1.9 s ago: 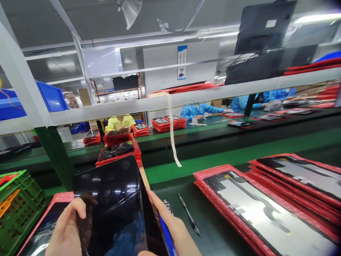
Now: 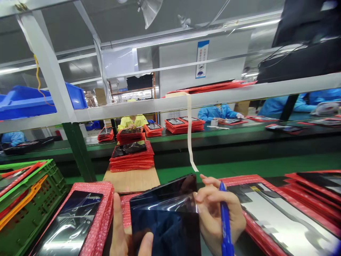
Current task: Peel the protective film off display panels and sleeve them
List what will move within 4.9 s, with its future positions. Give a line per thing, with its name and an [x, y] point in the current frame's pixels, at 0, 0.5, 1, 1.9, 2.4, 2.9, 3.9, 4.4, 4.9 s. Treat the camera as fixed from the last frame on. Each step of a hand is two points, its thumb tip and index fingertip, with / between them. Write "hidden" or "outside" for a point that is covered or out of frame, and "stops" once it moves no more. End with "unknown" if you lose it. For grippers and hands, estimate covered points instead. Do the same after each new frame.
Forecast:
blue pen: [225, 220] [218, 214] [216, 207] [225, 204] [190, 204] [176, 213] [172, 235] [185, 239] [184, 240]
black display panel with clear film: [165, 224] [164, 221] [157, 222] [153, 232] [154, 255] outside outside [76, 235] [69, 235]
red bubble-wrap sleeve: [126, 208] [126, 208] [126, 208] [126, 208] [126, 208] [126, 208] outside [108, 236] [99, 237]
right hand: [194, 196]/[208, 204] [189, 186]/[198, 187] [181, 184]/[191, 183] [185, 180]/[195, 180] [167, 194]/[175, 184] [160, 201]/[161, 201] [162, 215]/[158, 210] [174, 221]/[171, 212] [165, 221]/[156, 230]

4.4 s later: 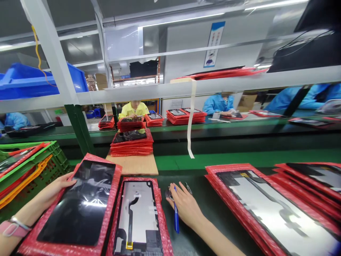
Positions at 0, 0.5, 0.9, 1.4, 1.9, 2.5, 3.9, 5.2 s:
blue pen: [176, 211] [175, 210] [166, 223] [172, 214] [192, 218] [207, 202] [200, 191] [202, 193]
black display panel with clear film: [83, 201] [80, 197] [77, 193] stops
black display panel with clear film: [137, 217] [137, 217] [138, 217] [141, 220] [145, 213] [141, 190] [144, 182] [155, 177]
red bubble-wrap sleeve: [110, 205] [102, 206] [96, 207] stops
right hand: [167, 197]/[166, 190] [160, 195]/[151, 203] [146, 222]/[155, 231] [153, 211]/[162, 222] [168, 194]/[161, 201] [166, 184]/[164, 180] [169, 169]/[165, 168] [179, 182]/[165, 164]

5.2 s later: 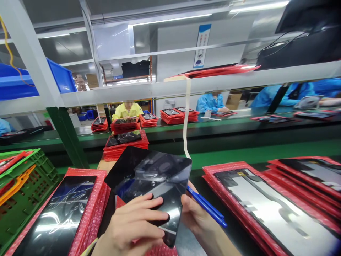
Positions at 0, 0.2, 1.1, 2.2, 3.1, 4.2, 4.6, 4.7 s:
blue pen: [207, 206] [214, 209] [187, 217] [212, 228] [203, 219] [186, 223] [212, 226] [228, 229]
black display panel with clear film: [152, 188] [154, 189] [136, 176] [130, 195] [130, 196] [135, 203] [141, 210] [146, 214]
left hand: [159, 238]/[175, 240] [126, 190]/[128, 194] [78, 184]/[78, 184] [80, 175]/[79, 173] [85, 177]/[86, 182] [101, 184]/[104, 186] [114, 197]/[109, 203] [115, 201]/[113, 210]
right hand: [179, 195]/[162, 172] [189, 199]/[167, 170] [157, 211]/[167, 164] [167, 214]/[159, 191] [165, 207]/[157, 202] [153, 242]/[165, 206] [173, 235]/[193, 228] [181, 239]/[209, 235]

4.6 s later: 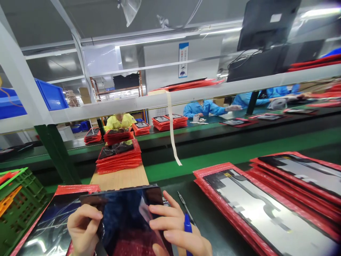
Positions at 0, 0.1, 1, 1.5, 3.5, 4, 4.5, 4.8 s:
blue pen: [188, 231] [200, 233] [194, 198] [191, 196] [156, 211] [153, 221] [178, 224] [173, 228]
black display panel with clear film: hidden hidden [147, 224] [133, 224] outside outside outside outside
red bubble-wrap sleeve: [125, 249] [125, 249] [125, 249] [125, 249] [125, 249] outside outside outside
left hand: [101, 213]/[97, 221] [103, 218]/[101, 227] unknown
right hand: [157, 246]/[169, 235] [164, 249]/[182, 241] [169, 185]/[173, 175] [164, 184]/[169, 176] [144, 200]/[146, 202] [144, 203]/[145, 203] [169, 210]/[160, 203] [171, 214]/[159, 205]

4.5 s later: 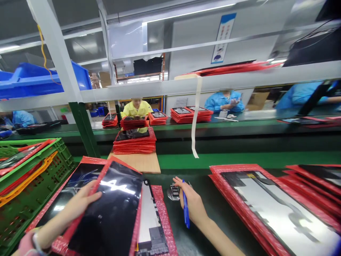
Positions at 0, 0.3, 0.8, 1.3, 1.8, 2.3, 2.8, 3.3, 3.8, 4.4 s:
blue pen: [185, 205] [180, 207] [183, 213] [169, 221] [171, 214] [179, 220] [188, 215] [210, 188] [205, 181] [202, 182]
black display panel with clear film: [111, 210] [73, 203] [79, 203] [83, 182] stops
black display panel with clear film: [149, 217] [149, 217] [149, 217] [140, 215] [142, 215] [139, 203] [143, 187] [152, 169] [144, 165] [158, 166]
red bubble-wrap sleeve: [137, 217] [99, 207] [95, 206] stops
left hand: [103, 191]/[100, 183] [68, 185]/[70, 185] [82, 190]/[81, 184] [119, 220]/[119, 211] [126, 205]/[124, 200] [127, 195]/[121, 181] [125, 181]/[115, 163] [135, 171]/[122, 153] [130, 161]/[130, 154] [159, 203]/[166, 190]
right hand: [178, 192]/[170, 185] [179, 196]/[168, 186] [164, 198]/[158, 216] [149, 218]/[159, 228] [153, 206]/[159, 219] [164, 205]/[162, 203] [167, 193]/[158, 194] [172, 171]/[175, 180] [177, 164]/[173, 158] [182, 171]/[173, 172]

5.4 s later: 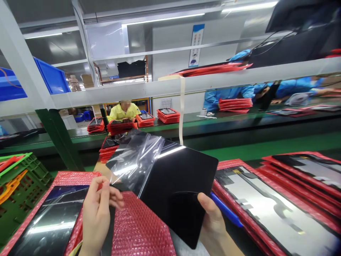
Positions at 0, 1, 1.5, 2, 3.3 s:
blue pen: hidden [190, 224] [201, 225] [218, 232] [177, 223]
black display panel with clear film: [168, 185] [132, 183] [129, 191] [120, 202] [125, 207]
left hand: [111, 181]/[110, 186] [75, 178]/[78, 175] [77, 177]/[77, 176] [71, 180]/[69, 182] [85, 190]/[92, 195]

